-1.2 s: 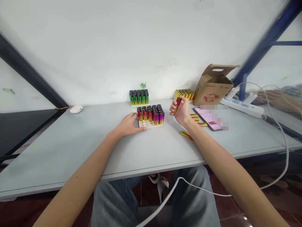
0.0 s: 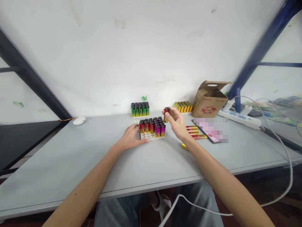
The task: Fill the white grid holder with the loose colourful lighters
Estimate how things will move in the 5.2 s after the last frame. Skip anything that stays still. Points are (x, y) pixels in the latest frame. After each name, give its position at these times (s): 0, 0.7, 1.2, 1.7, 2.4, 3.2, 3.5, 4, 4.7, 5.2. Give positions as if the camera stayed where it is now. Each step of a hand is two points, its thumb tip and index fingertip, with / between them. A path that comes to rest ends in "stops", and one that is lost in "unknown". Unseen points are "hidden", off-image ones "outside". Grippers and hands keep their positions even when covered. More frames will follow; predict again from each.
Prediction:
red and gold lighter: (167, 115) (152, 129) (152, 128) (151, 128) stops
red and gold lighter: (191, 127) (191, 127) (191, 127) (191, 127) (191, 127) (171, 121) (168, 123) (172, 115) (176, 118) (175, 119)
right hand: (166, 113)/(165, 112) (151, 130)/(150, 126) (152, 128)/(151, 125) (153, 127)/(149, 125) (174, 117)/(173, 119) (173, 126)/(169, 121) (172, 126)/(168, 124) (173, 112)/(170, 113) (176, 113)/(176, 120) (174, 115)/(174, 120)

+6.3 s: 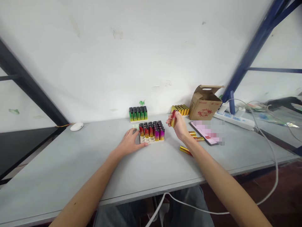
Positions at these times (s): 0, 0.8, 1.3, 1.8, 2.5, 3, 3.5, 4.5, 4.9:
red and gold lighter: (173, 119) (143, 129) (144, 132) stops
red and gold lighter: (192, 132) (192, 132) (192, 132) (181, 133) (167, 125) (171, 114) (174, 112) (171, 120) (173, 119)
right hand: (175, 111)/(172, 115) (148, 129)/(144, 128) (145, 130)/(141, 127) (182, 128)/(183, 133) (168, 127)/(167, 126) (170, 114)/(168, 114) (172, 110)/(168, 114) (172, 115)/(172, 118) (174, 115)/(174, 118)

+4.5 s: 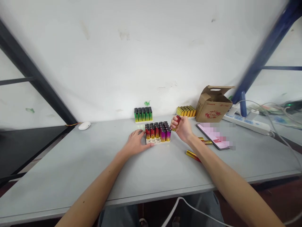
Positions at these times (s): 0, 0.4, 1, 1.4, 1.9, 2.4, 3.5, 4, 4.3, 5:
red and gold lighter: (177, 122) (179, 121) (176, 121) (174, 118) (152, 131) stops
left hand: (153, 144)/(148, 132) (153, 144)/(149, 133) (153, 144)/(149, 133) (153, 144)/(149, 133) (153, 145)/(149, 134) (150, 141)/(143, 136) (150, 138)/(148, 139) (150, 140)/(148, 141) (150, 143)/(145, 141) (153, 145)/(149, 132)
right hand: (178, 117)/(178, 120) (180, 116)/(180, 120) (178, 114)/(174, 116) (174, 114)/(171, 114) (155, 136)/(152, 132) (154, 137)/(150, 133) (164, 134)/(160, 131) (161, 132)/(158, 129) (159, 134)/(155, 131) (172, 133)/(170, 123)

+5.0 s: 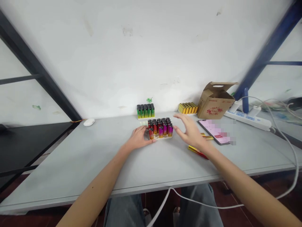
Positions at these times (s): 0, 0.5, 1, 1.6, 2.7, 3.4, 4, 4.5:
red and gold lighter: (198, 152) (189, 134) (171, 107) (182, 115) (178, 114) (182, 114) (178, 116) (172, 117)
right hand: (175, 128)/(173, 120) (185, 138)/(186, 135) (174, 105)/(174, 108) (184, 100)/(183, 112) (177, 104)/(178, 115) (183, 104)/(182, 115) (177, 111)/(177, 119) unknown

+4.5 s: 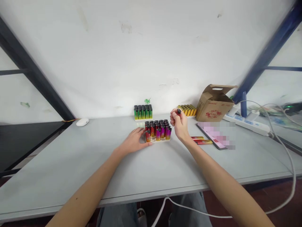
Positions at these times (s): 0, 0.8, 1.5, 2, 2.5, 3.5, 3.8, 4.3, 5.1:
red and gold lighter: (171, 119) (161, 121) (163, 131) stops
red and gold lighter: (197, 138) (197, 138) (197, 138) (197, 138) (197, 138) (182, 129) (171, 125) (172, 118) (176, 119)
red and gold lighter: (203, 142) (203, 142) (203, 142) (203, 142) (203, 142) (189, 130) (184, 130) (174, 130) (174, 130)

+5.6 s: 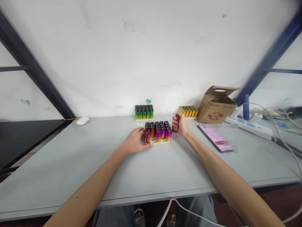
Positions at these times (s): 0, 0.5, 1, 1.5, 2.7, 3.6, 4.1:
red and gold lighter: (177, 120) (176, 120) (175, 118) (172, 115) (155, 136) stops
right hand: (177, 114)/(177, 119) (175, 114)/(175, 120) (177, 111)/(171, 114) (172, 109)/(165, 109) (152, 131)/(150, 131) unknown

